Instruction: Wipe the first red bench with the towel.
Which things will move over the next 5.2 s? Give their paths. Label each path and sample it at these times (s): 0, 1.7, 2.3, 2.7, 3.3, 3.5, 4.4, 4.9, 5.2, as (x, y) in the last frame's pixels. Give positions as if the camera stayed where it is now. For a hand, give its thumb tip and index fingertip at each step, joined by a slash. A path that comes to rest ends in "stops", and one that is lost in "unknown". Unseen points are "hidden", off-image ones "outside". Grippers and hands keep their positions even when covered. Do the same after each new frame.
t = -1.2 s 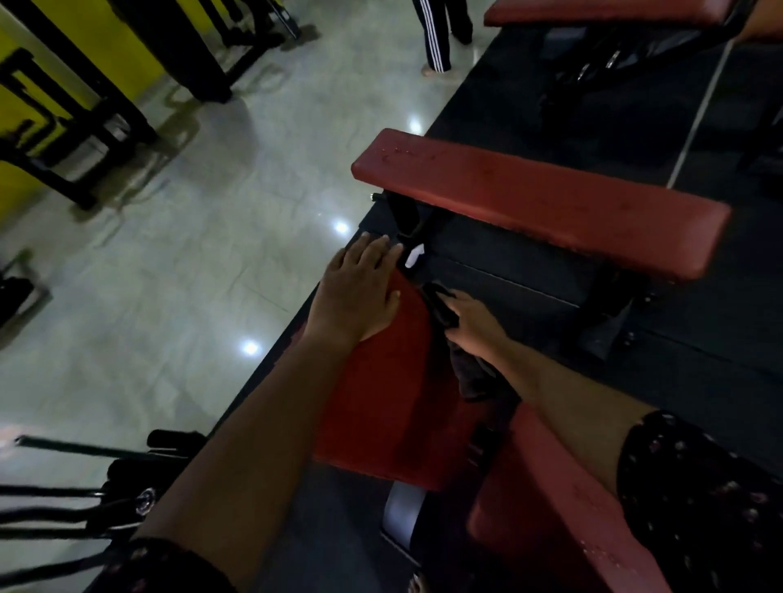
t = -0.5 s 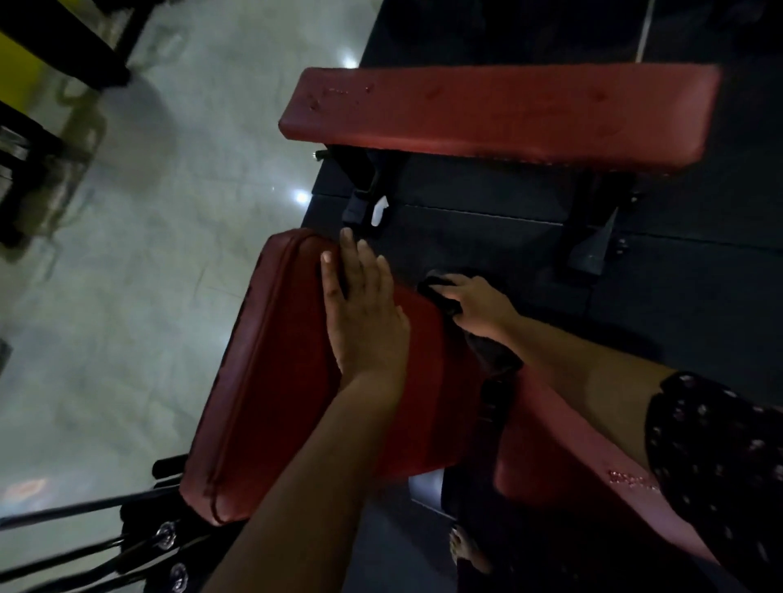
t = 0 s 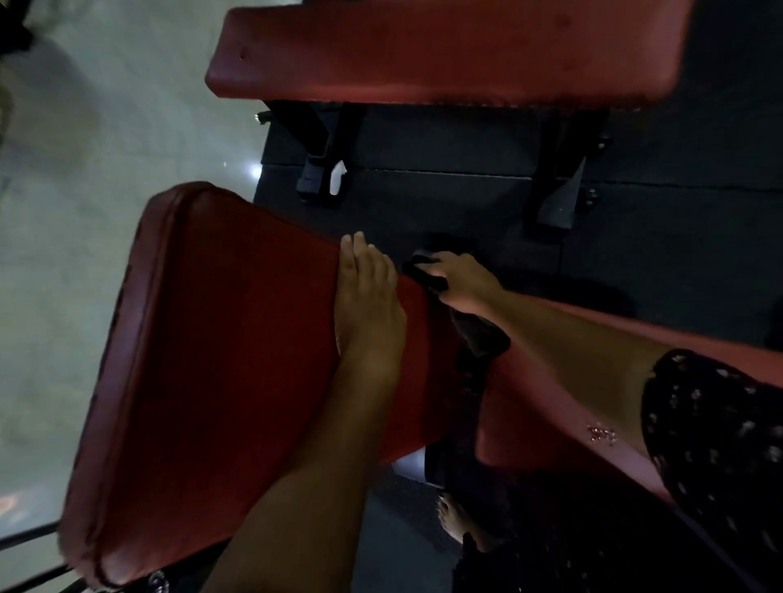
dark gray folded towel: (455, 306) (467, 423) (430, 492) (391, 483) (522, 559) (591, 550) outside outside outside
left hand: (406, 293)/(391, 241) (435, 405)/(440, 351) (407, 437)/(412, 423) (369, 468)/(374, 417) (378, 488)/(390, 438) (408, 508)/(416, 455) outside outside (511, 586)/(491, 527)
right hand: (438, 289)/(412, 259) (464, 391)/(469, 364) (437, 450)/(453, 418) (396, 457)/(413, 429) (522, 570)/(504, 493) (586, 563)/(549, 486) outside outside outside/(623, 558)

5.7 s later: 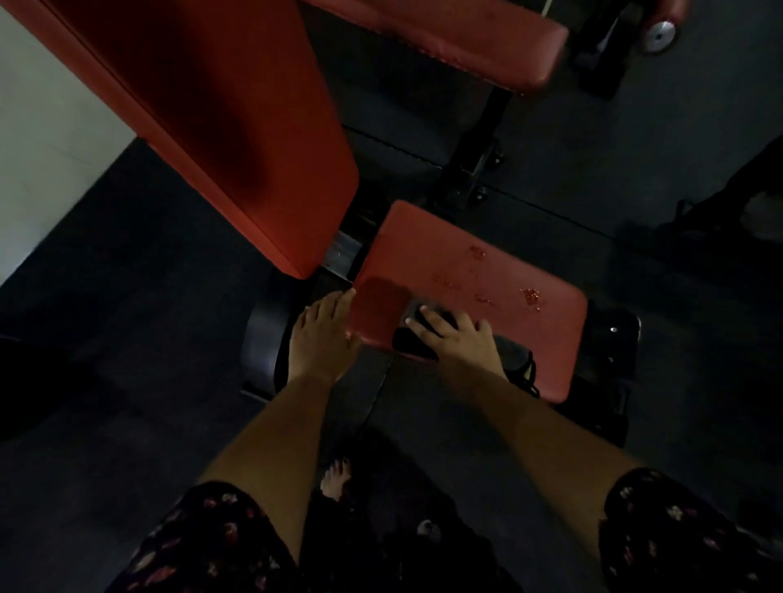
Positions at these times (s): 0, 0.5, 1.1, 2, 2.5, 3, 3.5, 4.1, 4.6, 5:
dark gray folded towel: (462, 345) (415, 307) (417, 333) (420, 244) (426, 239) (437, 211) (417, 275) (423, 268) (448, 360) (457, 306)
left hand: (356, 328)/(347, 286) (350, 333)/(337, 307) (375, 350)/(345, 292) (383, 313)/(375, 280) (395, 301)/(387, 274) (394, 300)/(386, 274) (369, 293)/(368, 271) (374, 289)/(373, 270) (388, 306)/(397, 287) (389, 302)/(398, 288)
right hand: (445, 345)/(409, 313) (391, 310)/(363, 291) (388, 341)/(360, 323) (394, 248)/(372, 235) (407, 240)/(380, 236) (421, 219)/(409, 194) (406, 288)/(389, 266) (399, 266)/(394, 253) (429, 377)/(402, 359) (430, 304)/(407, 295)

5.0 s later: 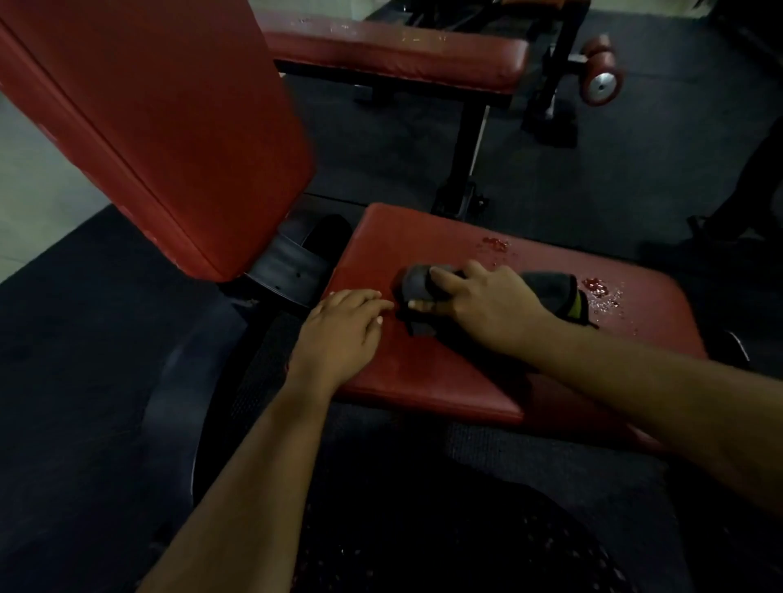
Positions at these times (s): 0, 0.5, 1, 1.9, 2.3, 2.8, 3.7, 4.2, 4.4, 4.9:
dark gray folded towel: (492, 298) (485, 213) (498, 296) (541, 265) (539, 231) (579, 355) (613, 263) (628, 294) (656, 365) (705, 405)
left hand: (376, 316)/(388, 298) (411, 314)/(413, 285) (398, 308)/(409, 288) (442, 301)/(450, 280) (454, 301)/(464, 284) (473, 308)/(477, 281) (521, 315)/(522, 288) (520, 316)/(521, 288) (519, 317)/(521, 289) (553, 327)/(563, 296)
right hand: (446, 304)/(405, 298) (449, 218)/(438, 201) (456, 296)/(439, 274) (503, 269)/(471, 254) (507, 230)/(505, 214) (537, 354)/(497, 314) (564, 257)/(539, 240) (591, 289)/(568, 263) (607, 351)/(572, 312) (644, 377)/(604, 342)

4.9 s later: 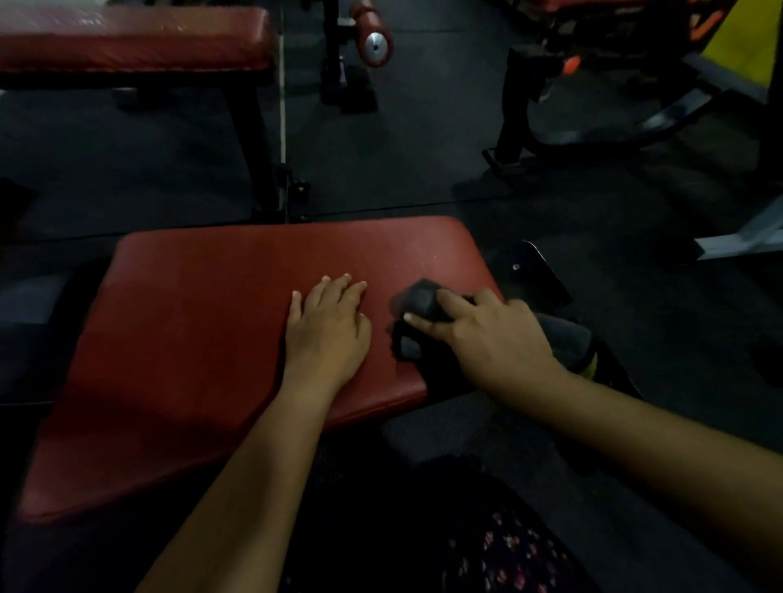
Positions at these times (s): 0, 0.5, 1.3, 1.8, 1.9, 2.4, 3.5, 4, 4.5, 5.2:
dark gray folded towel: (492, 333) (461, 213) (561, 398) (515, 266) (499, 242) (502, 272) (533, 404) (542, 391) (488, 389) (442, 397)
left hand: (359, 308)/(361, 272) (382, 305)/(374, 268) (377, 308)/(373, 275) (391, 279)/(377, 245) (390, 278)/(377, 245) (401, 284)/(390, 251) (468, 325)/(475, 291) (432, 329)/(453, 307) (354, 342)/(374, 310) (300, 350)/(322, 324)
right hand: (441, 328)/(402, 307) (421, 215)/(403, 203) (548, 422)/(489, 362) (497, 266)/(466, 233) (484, 247)/(457, 213) (505, 289)/(487, 237) (504, 429)/(491, 410) (513, 408)/(497, 387) (467, 421)/(441, 392) (408, 434)/(385, 410)

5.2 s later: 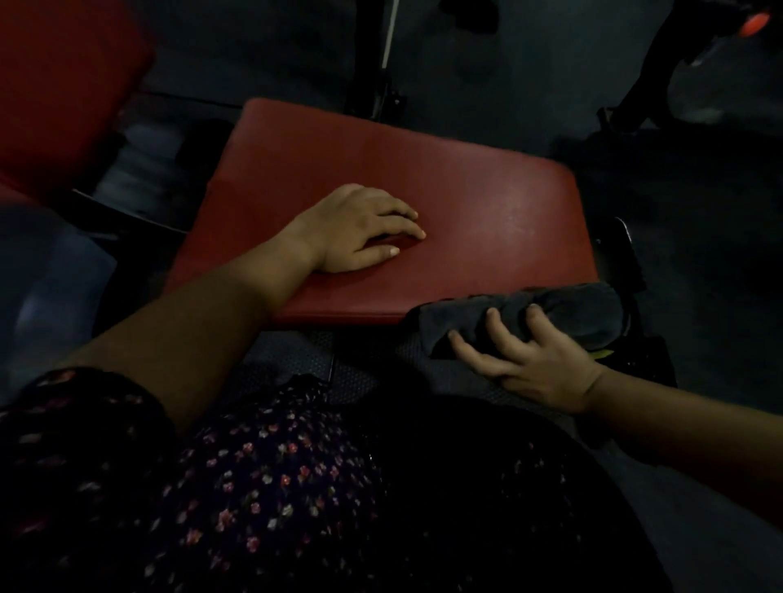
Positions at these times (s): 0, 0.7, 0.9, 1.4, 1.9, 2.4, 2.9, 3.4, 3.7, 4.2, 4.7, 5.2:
dark gray folded towel: (517, 324) (352, 326) (432, 324) (325, 317) (315, 304) (248, 141) (202, 187) (248, 95) (261, 85) (272, 80) (345, 102) (427, 119)
left hand: (395, 248)/(416, 232) (273, 244)/(291, 211) (274, 247)/(293, 212) (219, 217)/(229, 179) (205, 218)/(204, 180) (313, 272)/(293, 245) (302, 260)/(292, 237) (269, 198)/(238, 157) (279, 196)/(245, 159) (284, 138)/(252, 106) (293, 136)/(259, 99) (316, 148)/(296, 113)
right hand: (477, 345)/(458, 321) (306, 349)/(313, 324) (399, 362)/(402, 337) (294, 359)/(288, 335) (281, 347)/(265, 331) (225, 163)/(184, 174) (192, 202)/(162, 242) (230, 124)/(205, 134) (230, 115)/(207, 118) (281, 96)/(245, 87) (343, 107)/(318, 106) (394, 126)/(378, 119)

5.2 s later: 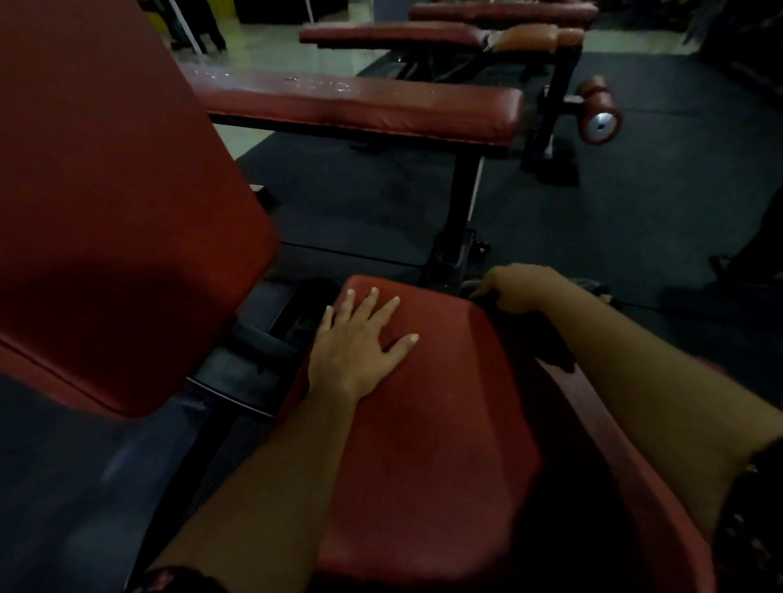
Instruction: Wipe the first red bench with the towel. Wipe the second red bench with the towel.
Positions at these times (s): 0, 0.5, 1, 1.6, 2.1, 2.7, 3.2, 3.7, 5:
dark gray folded towel: (529, 296) (566, 311) (647, 326) (781, 384) (768, 414) outside hidden hidden hidden
left hand: (413, 335)/(394, 294) (461, 314)/(440, 285) (540, 334)/(509, 298) (667, 401)/(652, 348) (661, 407)/(643, 354) (764, 535)/(758, 450) unknown
right hand: (493, 302)/(473, 290) (511, 306)/(493, 289) (591, 327)/(565, 311) (741, 382)/(702, 339) (774, 424)/(739, 362) outside unknown

